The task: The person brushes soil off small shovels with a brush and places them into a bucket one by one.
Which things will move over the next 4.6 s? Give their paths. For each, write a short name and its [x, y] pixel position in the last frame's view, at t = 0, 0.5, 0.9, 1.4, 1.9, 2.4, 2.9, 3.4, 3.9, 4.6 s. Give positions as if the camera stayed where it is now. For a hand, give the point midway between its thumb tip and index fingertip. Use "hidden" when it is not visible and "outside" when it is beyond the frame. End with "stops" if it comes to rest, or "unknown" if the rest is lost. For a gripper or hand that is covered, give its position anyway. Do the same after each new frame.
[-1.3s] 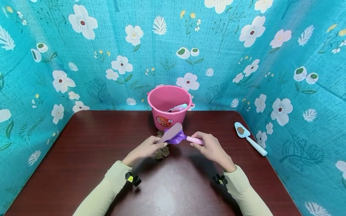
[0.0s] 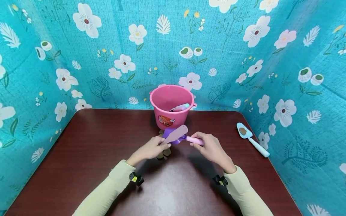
pink brush: [175, 135] [159, 130] [158, 132] [160, 133] [162, 134] [163, 134] [165, 135] [165, 135] [164, 134] [166, 131]
purple shovel with pink handle: [185, 137] [188, 136] [190, 113] [175, 96] [172, 102] [172, 108] [176, 105] stops
light blue shovel: [251, 139] [251, 139] [251, 139] [251, 139] [251, 139] [251, 139] [251, 139] [251, 139] [250, 139] [231, 134]
flat brown soil piece: [243, 131] [243, 131] [243, 131] [243, 131] [243, 131] [243, 131] [243, 131] [243, 131] [243, 131] [223, 129]
left hand: [170, 149] [156, 144] [153, 146] [156, 146] [157, 147] [158, 147] [159, 148] [160, 149] [161, 148] [164, 145]
right hand: [194, 143] [198, 142] [199, 119] [183, 97] [177, 101] [175, 106] [183, 96] [236, 111] [253, 145] [235, 140]

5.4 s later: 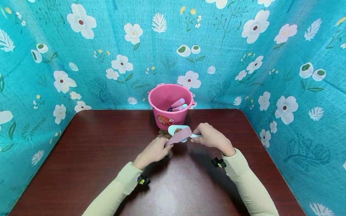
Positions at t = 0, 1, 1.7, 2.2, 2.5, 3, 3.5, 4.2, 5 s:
pink brush: [179, 137] [164, 131] [176, 138] [159, 132] [159, 131] [174, 138] [159, 132] [172, 136] [174, 138]
light blue shovel: [190, 135] [192, 137] [183, 139] [187, 137] [187, 138] [180, 139] [182, 141] [180, 137] [181, 138]
left hand: [173, 148] [157, 142] [170, 150] [154, 143] [155, 144] [168, 151] [155, 145] [167, 150] [169, 151]
right hand: [196, 143] [198, 144] [191, 147] [194, 144] [194, 145] [187, 147] [189, 148] [187, 145] [188, 146]

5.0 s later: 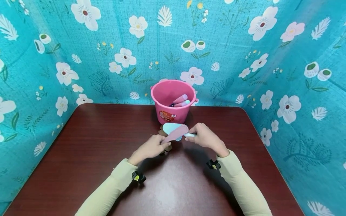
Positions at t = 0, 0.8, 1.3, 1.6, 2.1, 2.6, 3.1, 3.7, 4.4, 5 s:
pink brush: [176, 133] [167, 127] [174, 132] [165, 125] [176, 131] [166, 127] [175, 135] [171, 132] [156, 124] [157, 124]
left hand: [170, 146] [162, 141] [168, 143] [159, 137] [170, 143] [161, 139] [169, 146] [165, 145] [152, 137] [155, 137]

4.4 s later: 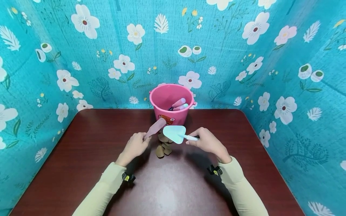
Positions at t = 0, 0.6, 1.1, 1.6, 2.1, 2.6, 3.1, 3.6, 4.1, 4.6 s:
pink brush: [155, 128] [156, 127] [165, 129] [169, 131] [159, 127] [173, 132] [162, 129] [171, 133] [160, 129] [171, 132]
flat brown soil piece: hidden [165, 139] [170, 133] hidden hidden hidden hidden hidden hidden hidden
left hand: [151, 141] [154, 141] [163, 143] [166, 146] [158, 141] [170, 147] [161, 143] [169, 149] [159, 144] [168, 149]

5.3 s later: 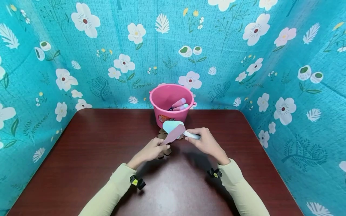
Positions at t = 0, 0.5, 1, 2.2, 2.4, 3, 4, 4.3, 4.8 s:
pink brush: [174, 134] [165, 129] [172, 132] [173, 129] [177, 133] [165, 128] [163, 128] [171, 132] [163, 130]
left hand: [170, 150] [163, 144] [170, 147] [171, 145] [172, 148] [163, 144] [161, 143] [168, 147] [160, 145]

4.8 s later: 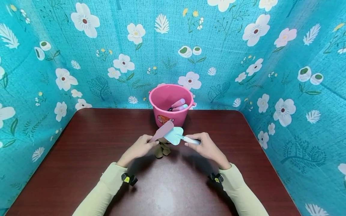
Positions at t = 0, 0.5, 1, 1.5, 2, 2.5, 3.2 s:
pink brush: [162, 131] [151, 125] [146, 128] [144, 135] [146, 139] [147, 138] [149, 140]
light blue shovel: [181, 137] [184, 127] [178, 105] [171, 102] [166, 105] [165, 106] [163, 107]
left hand: [159, 146] [150, 139] [142, 141] [141, 145] [143, 149] [143, 150] [146, 153]
right hand: [187, 142] [190, 134] [183, 110] [176, 107] [172, 105] [170, 107] [168, 110]

